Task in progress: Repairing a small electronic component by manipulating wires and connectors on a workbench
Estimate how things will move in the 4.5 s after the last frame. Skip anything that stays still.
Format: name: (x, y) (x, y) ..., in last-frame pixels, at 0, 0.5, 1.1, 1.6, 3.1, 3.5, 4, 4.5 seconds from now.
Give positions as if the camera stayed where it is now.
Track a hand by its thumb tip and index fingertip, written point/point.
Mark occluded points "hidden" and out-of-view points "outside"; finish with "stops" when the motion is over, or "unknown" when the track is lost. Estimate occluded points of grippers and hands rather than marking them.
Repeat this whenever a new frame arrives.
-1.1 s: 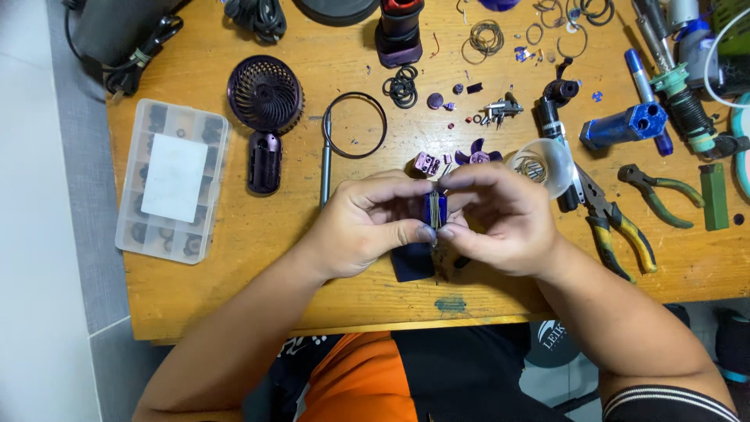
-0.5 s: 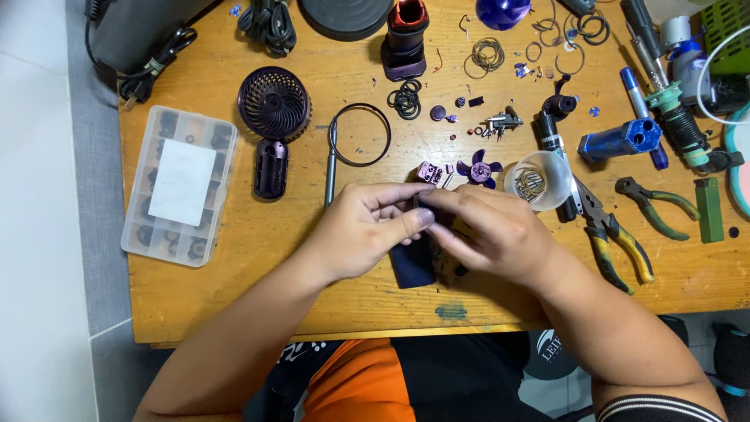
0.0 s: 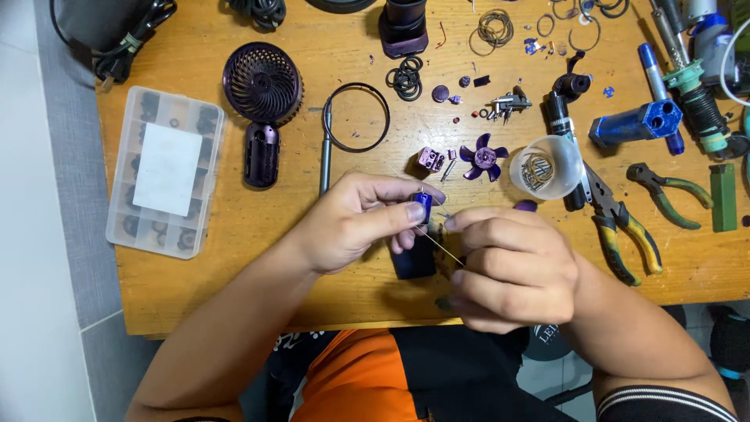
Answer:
small blue cylindrical component: (422, 207) (412, 195) (414, 206) (412, 201) (432, 209) (432, 206) (429, 189) (407, 172)
thin yellow rubber band: (443, 249) (422, 237) (452, 233) (446, 232) (445, 204) (431, 200) (430, 188) (408, 170)
left hand: (421, 211)/(438, 195) (410, 192)/(432, 185) (409, 215)/(437, 196) (404, 208)/(435, 188) (426, 221)/(441, 181) (431, 215)/(440, 202) (423, 201)/(421, 181) (407, 187)/(395, 173)
right hand: (446, 298)/(446, 287) (440, 285)/(427, 283) (505, 236)/(504, 231) (492, 235)/(491, 225) (517, 254)/(498, 127) (551, 234)/(507, 128) (494, 252)/(495, 224) (471, 225)/(488, 193)

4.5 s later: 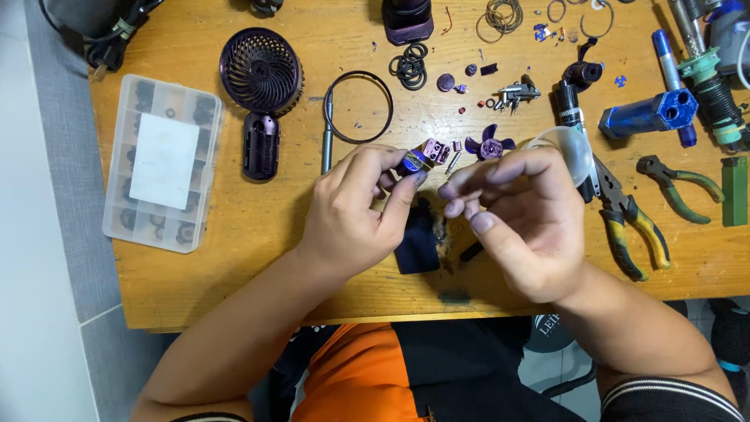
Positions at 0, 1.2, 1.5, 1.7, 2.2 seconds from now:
small blue cylindrical component: (411, 163) (432, 185) (433, 189) (434, 187) (397, 181)
thin yellow rubber band: (412, 161) (435, 182) (438, 184) (438, 185) hidden
left hand: (411, 179)/(399, 164) (432, 199)/(434, 183) (436, 201)/(436, 191) (434, 208)/(438, 184) (401, 190)/(387, 182)
right hand: (478, 218)/(495, 185) (451, 200)/(459, 162) (433, 207)/(448, 177) (435, 203)/(448, 175) (449, 163)/(463, 117)

